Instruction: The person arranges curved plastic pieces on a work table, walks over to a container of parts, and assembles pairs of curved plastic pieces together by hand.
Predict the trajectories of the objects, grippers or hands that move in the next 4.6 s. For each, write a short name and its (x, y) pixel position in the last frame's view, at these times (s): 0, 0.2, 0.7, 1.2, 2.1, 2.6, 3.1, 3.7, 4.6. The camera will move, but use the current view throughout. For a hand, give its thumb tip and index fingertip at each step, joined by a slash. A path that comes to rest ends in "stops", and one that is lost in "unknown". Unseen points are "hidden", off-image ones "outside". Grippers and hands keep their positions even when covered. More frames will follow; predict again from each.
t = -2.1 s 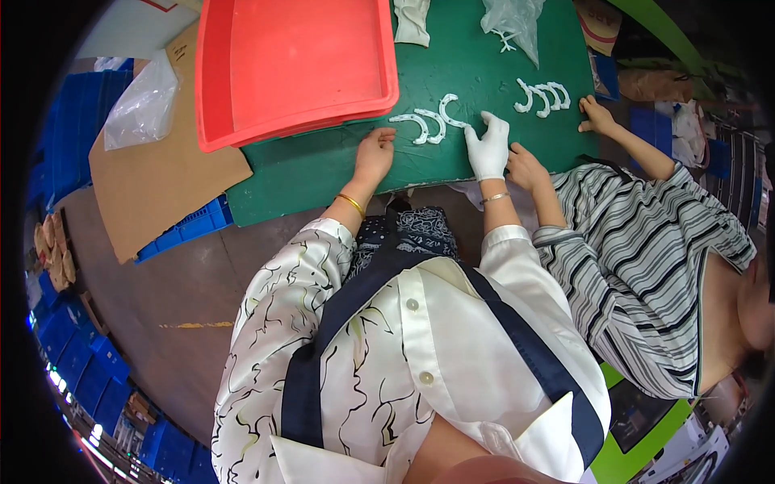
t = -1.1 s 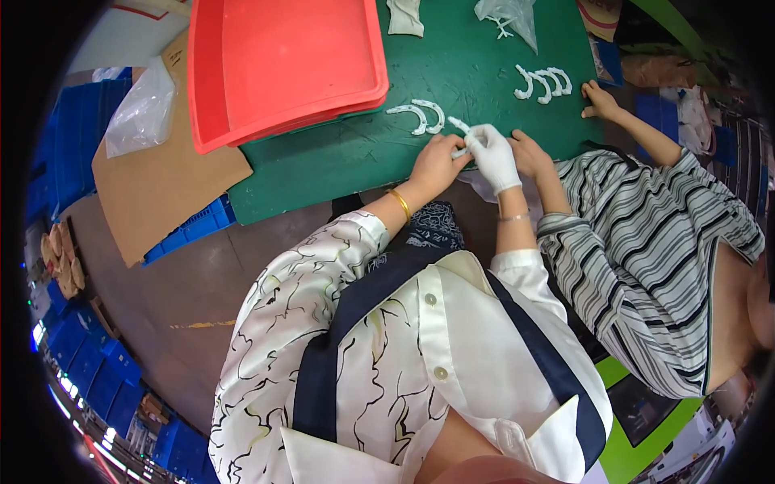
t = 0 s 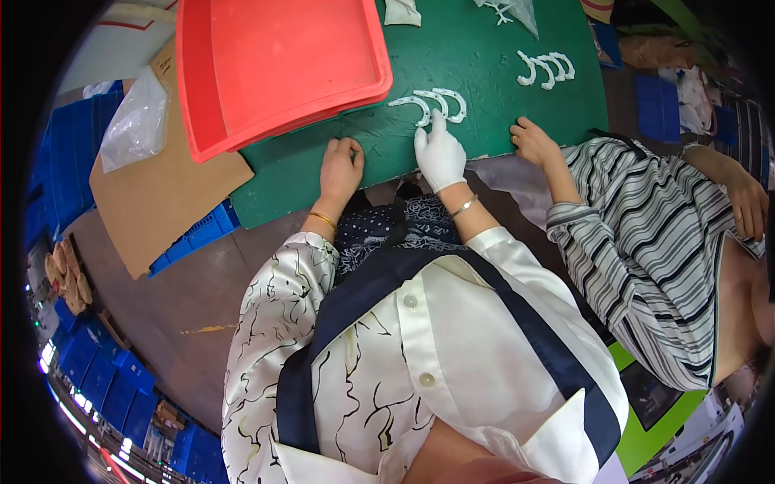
left hand: (360, 155)/(355, 152) (360, 156)/(357, 151) (358, 159)/(355, 155) (359, 157)/(355, 154) (359, 158)/(355, 155) (359, 162)/(355, 158) (359, 162)/(356, 157) (357, 155)/(354, 151) (379, 177)/(381, 174)
right hand: (421, 132)/(436, 113) (400, 108)/(413, 87) (520, 77)/(534, 79) (519, 85)/(528, 84) (546, 109)/(542, 105) (538, 98)/(542, 99) (506, 109)/(529, 105) (465, 145)/(491, 132) (471, 158)/(489, 142)

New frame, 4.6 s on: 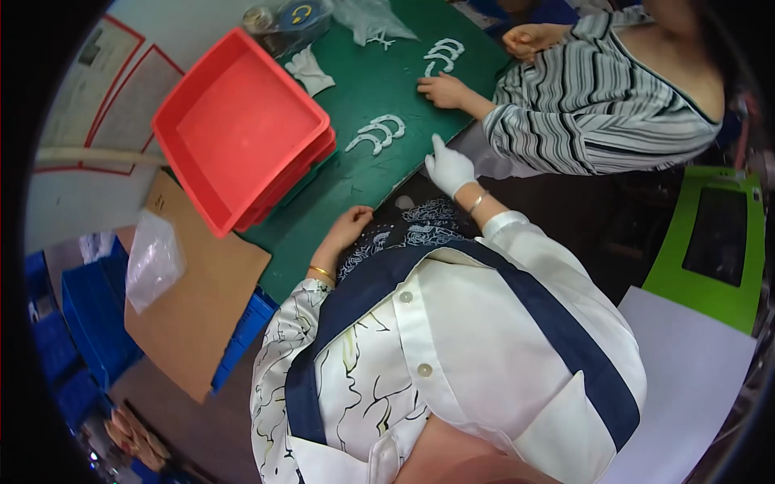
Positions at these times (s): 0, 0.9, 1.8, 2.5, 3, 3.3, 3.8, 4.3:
white curved plastic piece: (369, 138) (369, 138) (363, 143) (360, 134) (366, 126) (352, 135) (369, 137) (373, 139)
white curved plastic piece: (396, 120) (392, 120) hidden (399, 116) (396, 107) (396, 107) (380, 112) (381, 111)
left hand: (371, 215)/(373, 214) (380, 170)/(374, 159) (369, 147)/(364, 147) (373, 140)/(368, 141) (381, 143)/(375, 139) (360, 142)/(363, 146) (375, 148)/(364, 147) (381, 146)/(372, 149)
right hand: (429, 158)/(436, 138) (405, 141)/(400, 131) (413, 115)/(410, 117) (405, 105)/(409, 104) (375, 135)/(376, 139) (374, 144)/(369, 130) (394, 124)/(391, 117) (399, 122)/(395, 116)

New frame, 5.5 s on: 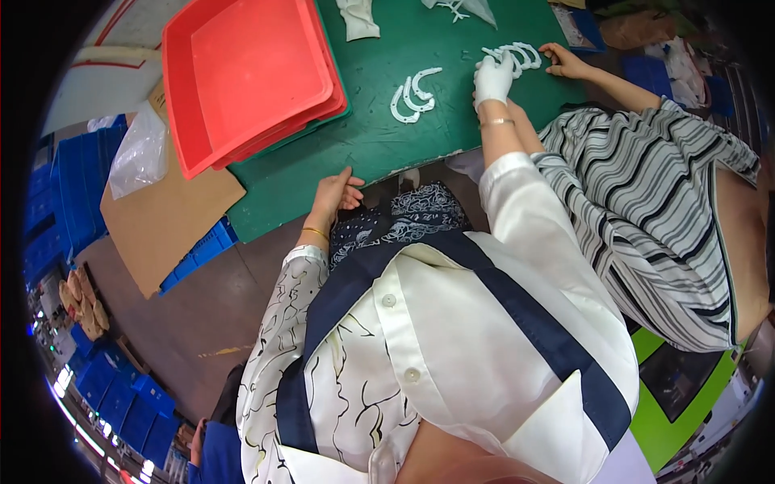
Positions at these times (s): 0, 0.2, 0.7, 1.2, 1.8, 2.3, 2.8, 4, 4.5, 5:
right hand: (485, 60)/(498, 53) (464, 96)/(467, 88) (428, 111)/(430, 92) (413, 127)/(416, 112) (462, 87)/(482, 78) (507, 39)/(534, 47) (528, 19)/(527, 17) (428, 96)/(438, 91) (440, 99)/(445, 90) (432, 112)/(439, 97)

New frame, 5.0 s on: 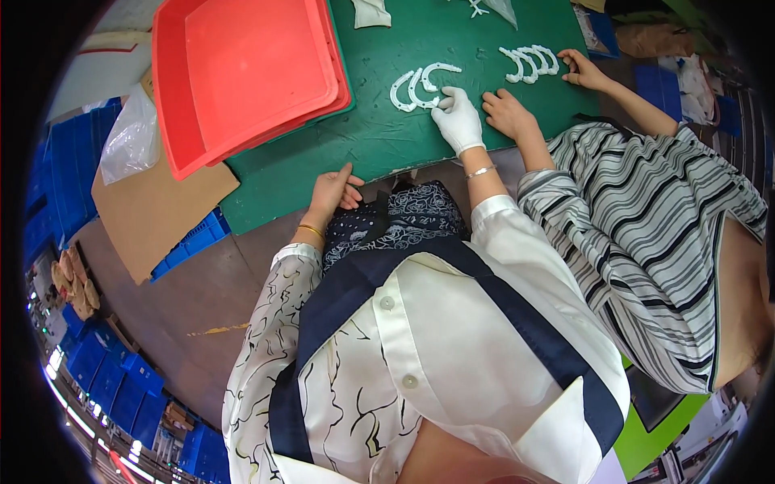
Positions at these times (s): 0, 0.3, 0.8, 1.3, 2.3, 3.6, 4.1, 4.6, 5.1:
left hand: (350, 164)/(359, 184) (350, 165)/(360, 185) (351, 165)/(360, 184) (351, 164)/(361, 184) (348, 166)/(358, 185) (345, 159)/(354, 172) (344, 160)/(352, 173) (344, 162)/(352, 176) (489, 90)/(491, 87)
right hand: (436, 109)/(445, 93) (443, 113)/(445, 105) (416, 91)/(421, 85) (447, 84)/(446, 79) (404, 60)/(388, 43) (425, 168)/(419, 172) (435, 151)/(431, 151) (509, 56)/(522, 60) (542, 75)/(534, 76)

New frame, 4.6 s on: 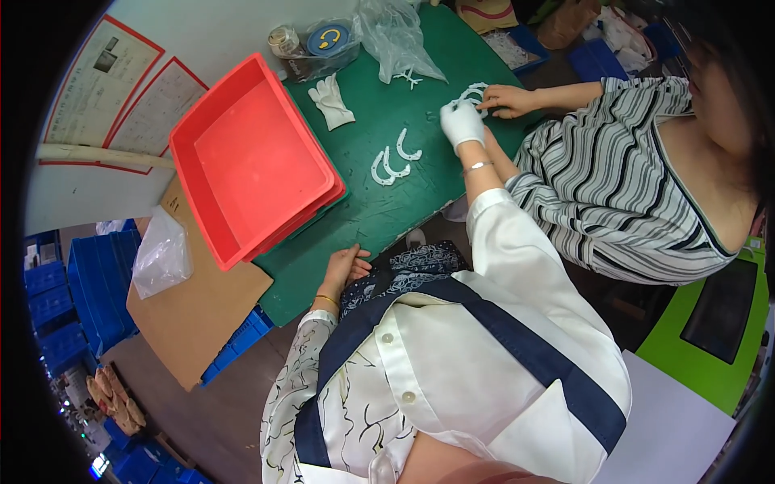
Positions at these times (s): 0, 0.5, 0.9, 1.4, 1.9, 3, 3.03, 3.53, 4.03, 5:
left hand: (356, 245)/(366, 255) (442, 142)/(444, 139) (467, 129)/(464, 129) (465, 140)/(461, 134) (466, 136)/(464, 131) (346, 235)/(356, 251) (344, 234)/(355, 250) stops
right hand: (447, 108)/(459, 106) (482, 110)/(477, 114) (471, 133)/(472, 136) (470, 144)/(470, 137) (471, 141)/(472, 135) (430, 207)/(432, 201) (430, 207)/(432, 201) (428, 194)/(432, 196) (426, 197)/(432, 198) (417, 200)/(421, 199)

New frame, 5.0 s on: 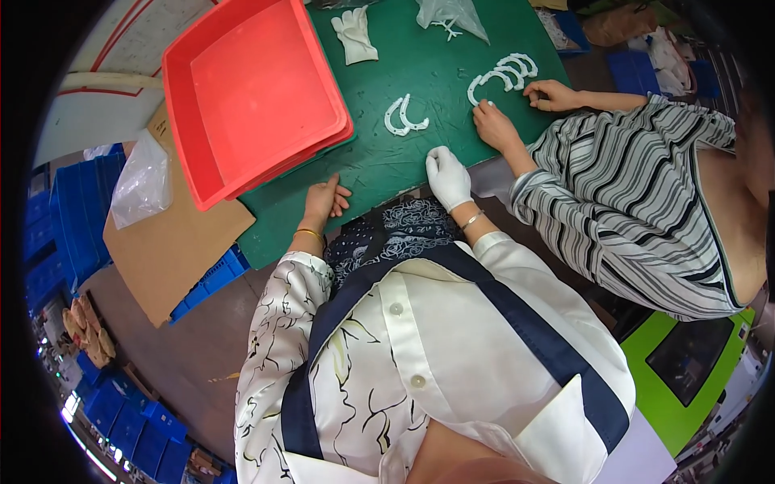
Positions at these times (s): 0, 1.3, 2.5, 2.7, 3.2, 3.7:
right hand: (430, 158)/(434, 157) (497, 95)/(508, 90) (437, 146)/(441, 162) stops

